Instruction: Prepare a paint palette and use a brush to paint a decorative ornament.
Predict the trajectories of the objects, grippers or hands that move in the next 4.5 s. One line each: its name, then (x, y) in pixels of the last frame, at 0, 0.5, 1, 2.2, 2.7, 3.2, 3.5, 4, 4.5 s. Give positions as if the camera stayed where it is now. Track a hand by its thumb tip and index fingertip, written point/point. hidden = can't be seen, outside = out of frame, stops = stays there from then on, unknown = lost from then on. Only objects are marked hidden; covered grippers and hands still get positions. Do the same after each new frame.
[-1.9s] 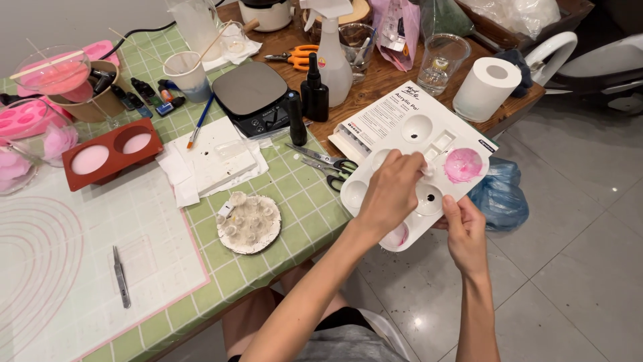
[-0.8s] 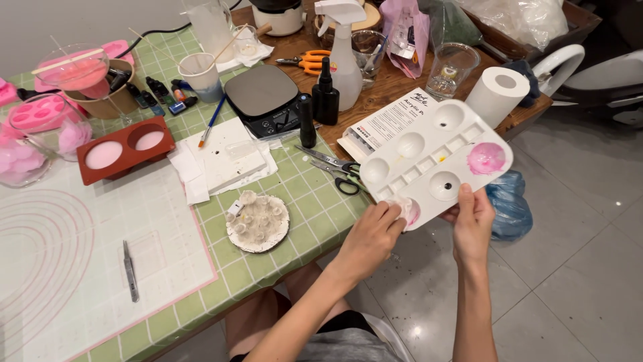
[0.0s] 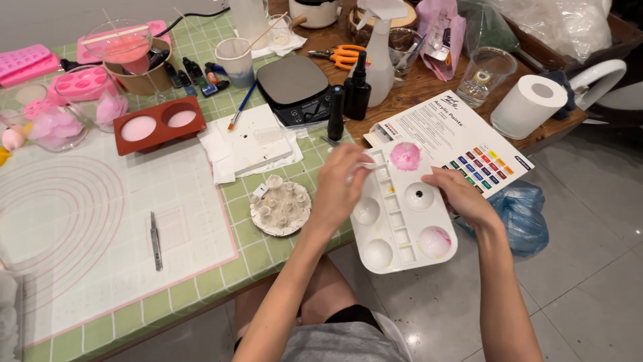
white plastic paint palette: (401, 206) (392, 209) (392, 210) (371, 196) (371, 197) (371, 197) (368, 199) (365, 190) (374, 178)
crumpled white tissue: (367, 166) (379, 158) (368, 163) hidden hidden (343, 153) (348, 149) (356, 143) (386, 159)
left hand: (365, 169)/(369, 161) (372, 160)/(374, 152) (373, 171)/(372, 163) (364, 161)/(374, 156) (365, 156)/(372, 152) (339, 161)/(344, 155) (355, 177)/(358, 169) (362, 145)/(358, 137) (388, 166)/(383, 145)
right hand: (430, 177)/(421, 178) (415, 185)/(412, 197) (409, 180)/(401, 186) (376, 210)/(393, 161) (376, 211)/(391, 162) (376, 210)/(392, 162) (374, 211)/(390, 162) (369, 204)/(383, 158) (404, 172)/(403, 154)

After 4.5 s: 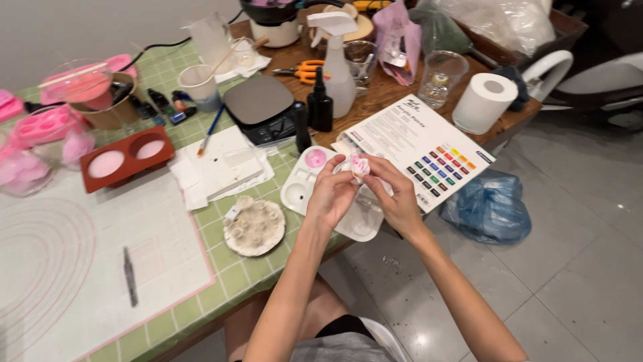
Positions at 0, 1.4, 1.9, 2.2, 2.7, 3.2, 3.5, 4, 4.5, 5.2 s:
white plastic paint palette: (332, 195) (332, 195) (332, 195) (332, 195) (332, 195) (353, 219) (333, 236) (277, 178) (208, 185) (325, 192)
crumpled white tissue: (357, 166) (396, 89) stops
translucent spray bottle: (337, 72) (334, 65) (319, 63) stops
black and green scissors bunch: (304, 158) (304, 158) (304, 158) (304, 158) (304, 158) (304, 158) (304, 158) (354, 188) (348, 177) (403, 129)
left hand: (351, 174)/(345, 154) (258, 142)/(262, 138) (213, 184)/(211, 175) (254, 241)/(199, 191) (285, 248)/(214, 204) (273, 274)/(204, 228) (283, 272)/(263, 244) (238, 214)/(219, 183) (148, 239)/(128, 204) (303, 221)/(292, 202)
right hand: (364, 178)/(361, 161) (350, 90)/(343, 92) (348, 79)/(342, 84) (354, 138)/(354, 113) (391, 223)/(384, 225) (407, 220)/(402, 210) (388, 223)/(378, 216) (348, 175)/(346, 159) (331, 178)/(337, 168) (384, 92)/(385, 119)

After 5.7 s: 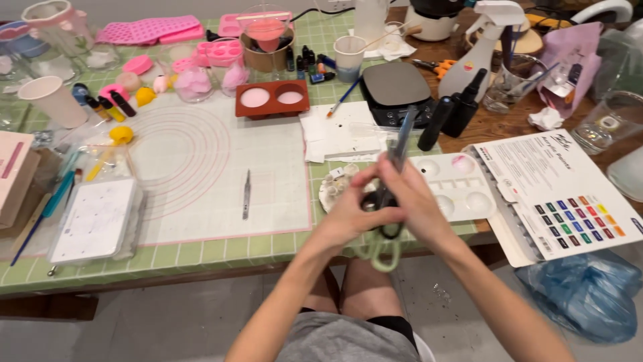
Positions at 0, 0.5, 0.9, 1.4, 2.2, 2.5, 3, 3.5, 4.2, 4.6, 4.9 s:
white plastic paint palette: (442, 188) (442, 188) (442, 188) (442, 188) (444, 211) (444, 209) (447, 189) stops
black and green scissors bunch: (387, 191) (210, 192) (203, 203) (236, 200) stops
acrylic paints cardboard box: (553, 196) (553, 196) (553, 196) (553, 196) (587, 233) (597, 243) (586, 228) outside (587, 238) (591, 252) (595, 256)
left hand: (401, 216)/(391, 167) (227, 190)/(217, 193) (252, 180)/(228, 157) (427, 172)/(426, 144) (407, 250)/(438, 175) (404, 249)/(435, 176) (444, 238)/(458, 168) (564, 268)/outside (543, 222)/(533, 213) (538, 211)/(555, 221) (545, 216)/(559, 211)
right hand: (386, 162)/(366, 175) (330, 197)/(316, 186) (420, 193)/(409, 181) (630, 270)/(618, 264) (635, 285)/(630, 272) outside (639, 274)/(638, 261) outside outside outside/(632, 293) outside

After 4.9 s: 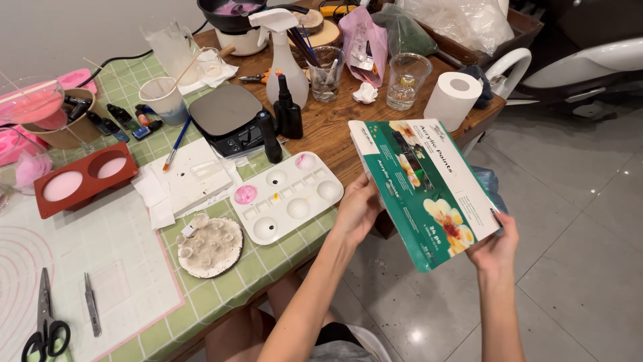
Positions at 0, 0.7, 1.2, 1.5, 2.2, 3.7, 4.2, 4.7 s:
acrylic paints cardboard box: (427, 191) (451, 180) (496, 170) (526, 165) (386, 144) (385, 157) stops
white tray of paint tubes: hidden (374, 205) (382, 196) (356, 194) (402, 166) (388, 148) stops
left hand: (380, 179)/(387, 169) (353, 173)/(356, 172) (332, 179)/(337, 171) (301, 180)/(310, 176) (363, 155)/(355, 151) (273, 177)/(265, 159) (316, 222)/(301, 203) (313, 225)/(282, 201)
right hand: (498, 211)/(476, 197) (534, 194)/(514, 183) (571, 197)/(551, 183) (592, 213)/(576, 198) (441, 207)/(428, 194) (458, 142)/(454, 141) (365, 129)/(356, 115) (370, 139)/(361, 125)

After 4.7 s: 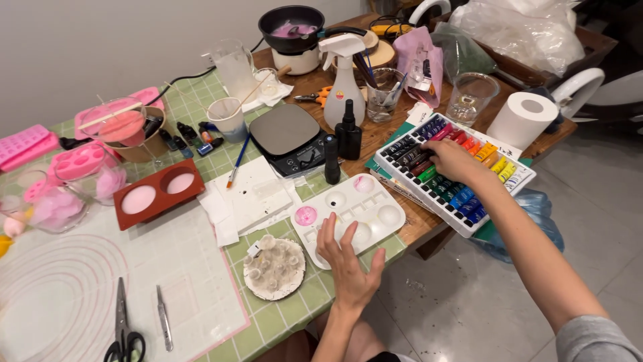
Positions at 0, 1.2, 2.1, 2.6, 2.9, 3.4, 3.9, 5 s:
dark paint tube: (414, 160) (420, 159) (312, 232) (342, 219) (344, 221) (357, 224) (352, 221) (341, 214)
small black tube cap: hidden hidden (339, 250) (369, 227) (375, 225) (371, 226) (368, 224) (397, 196)
left hand: (384, 249)/(354, 222) (372, 246)/(353, 223) (313, 235)/(308, 228) (344, 224)/(345, 217) (336, 219)/(340, 217) (357, 234)/(354, 222) (360, 230)/(350, 224) (339, 226)/(338, 217)
right hand: (432, 159)/(422, 145) (438, 145)/(432, 140) (342, 238)/(334, 253) (372, 221)/(353, 230) (367, 229)/(368, 221) (368, 234)/(368, 225) (366, 231)/(362, 219) (395, 200)/(397, 192)

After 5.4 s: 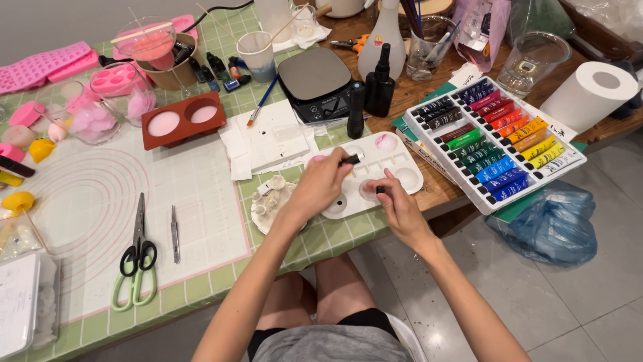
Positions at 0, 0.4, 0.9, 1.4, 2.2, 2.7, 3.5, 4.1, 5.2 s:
dark paint tube: (348, 160) (352, 166) (357, 177) (360, 184) (361, 181) (361, 182) (357, 179) (364, 185) (370, 180)
small black tube cap: (381, 189) (420, 176) (415, 188) (416, 173) (408, 174) (408, 174) (387, 177) (390, 186) (393, 180)
left hand: (350, 164)/(345, 162) (356, 172)/(349, 168) (360, 183)/(354, 173) (353, 186)/(356, 183) (356, 184)/(358, 181) (355, 183)/(356, 181) (364, 185)/(362, 178) (372, 195)/(370, 184) (374, 188)/(372, 177)
right hand: (377, 193)/(374, 184) (425, 178)/(413, 174) (420, 189)/(409, 186) (423, 172)/(408, 174) (414, 174)/(404, 173) (413, 175)/(403, 173) (389, 185)/(389, 173) (389, 190)/(393, 181) (393, 189)/(391, 173)

